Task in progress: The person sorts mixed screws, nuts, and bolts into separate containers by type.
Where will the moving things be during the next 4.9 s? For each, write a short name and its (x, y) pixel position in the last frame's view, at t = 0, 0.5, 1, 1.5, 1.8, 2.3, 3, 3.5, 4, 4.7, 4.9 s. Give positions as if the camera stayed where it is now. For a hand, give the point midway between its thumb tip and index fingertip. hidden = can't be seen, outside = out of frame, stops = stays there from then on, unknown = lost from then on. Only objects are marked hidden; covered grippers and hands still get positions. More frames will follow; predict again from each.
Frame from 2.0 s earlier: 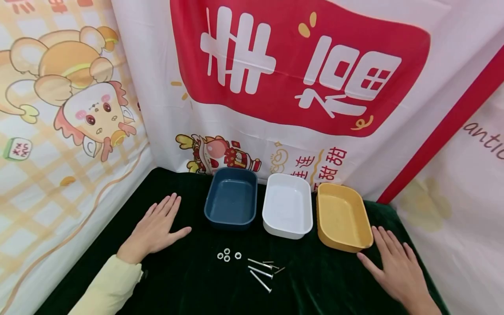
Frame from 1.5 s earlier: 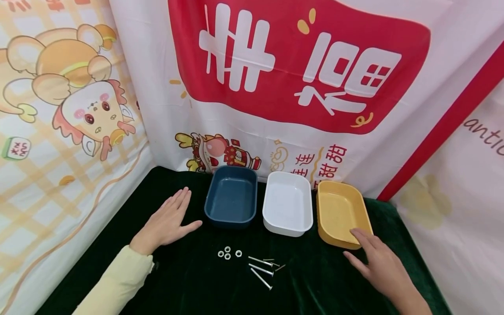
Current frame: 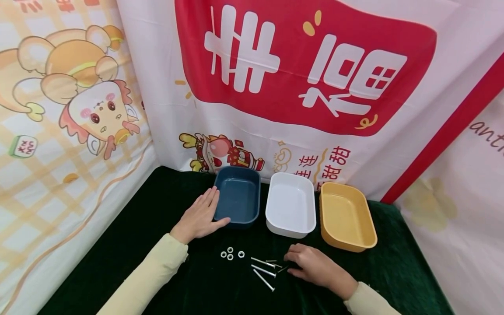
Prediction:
small dark screw: (282, 270) (282, 270) (282, 270) (282, 270) (284, 269) (289, 257) (284, 228) (268, 214) (248, 201) (243, 205) (242, 205)
right hand: (282, 265) (282, 269) (282, 269) (284, 270) (287, 269) (291, 258) (286, 231) (269, 217) (252, 205) (244, 204) (241, 202)

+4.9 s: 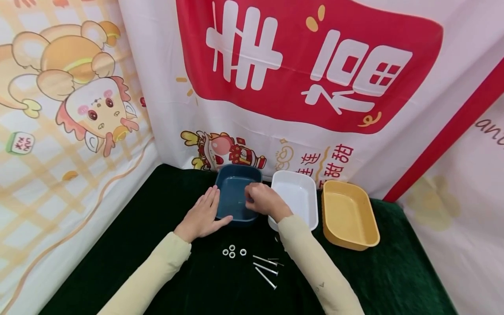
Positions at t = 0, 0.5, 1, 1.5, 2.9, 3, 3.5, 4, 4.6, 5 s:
small dark screw: (280, 264) (280, 264) (280, 264) (280, 264) (280, 264) (280, 264) (280, 264) (280, 263) (281, 260) (281, 253)
right hand: (242, 201) (248, 199) (263, 205) (284, 225) (279, 264) (279, 265) (278, 266) (278, 265) (281, 262) (283, 256)

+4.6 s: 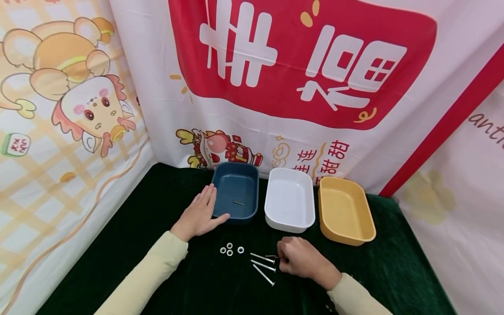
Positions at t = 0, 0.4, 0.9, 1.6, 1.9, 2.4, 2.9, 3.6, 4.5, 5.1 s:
small dark screw: (278, 257) (278, 250) (275, 232) (259, 209) (252, 203) (244, 201) (241, 204) (236, 208) stops
right hand: (278, 259) (280, 253) (277, 235) (261, 211) (254, 205) (244, 202) (236, 200) (253, 200) (274, 231) (271, 251)

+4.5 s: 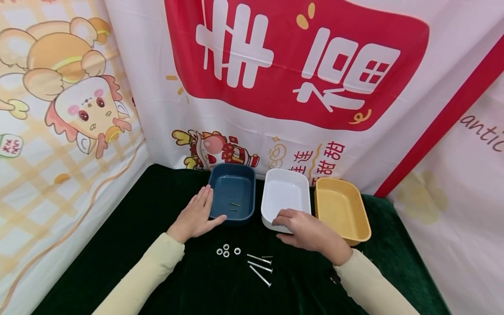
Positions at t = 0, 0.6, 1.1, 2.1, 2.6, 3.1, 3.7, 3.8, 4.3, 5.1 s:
small dark screw: (267, 256) (267, 256) (267, 256) (266, 251) (268, 239) (260, 224) (245, 207) (243, 206) (238, 204) (237, 206)
right hand: (270, 232) (268, 252) (265, 256) (265, 253) (267, 240) (259, 226) (248, 210) (246, 208) (238, 204) (235, 205)

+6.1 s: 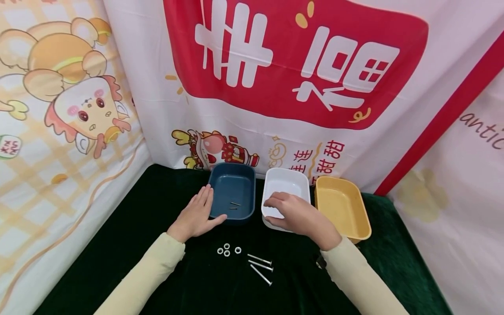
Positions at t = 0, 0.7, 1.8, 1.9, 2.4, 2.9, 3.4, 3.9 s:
right hand: (261, 214) (284, 219) unknown

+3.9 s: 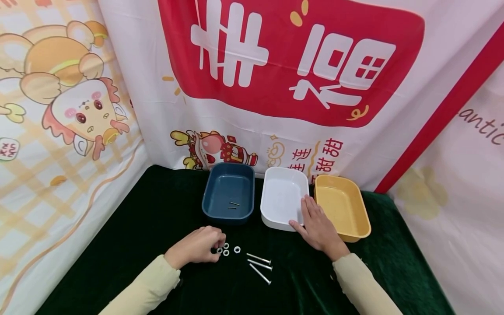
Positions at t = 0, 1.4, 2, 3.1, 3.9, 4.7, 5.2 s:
silver hex nut: (219, 250) (237, 228) (260, 208) hidden hidden hidden hidden
left hand: (216, 253) (234, 231) (257, 211) (272, 198) (254, 210) (221, 239) (220, 247)

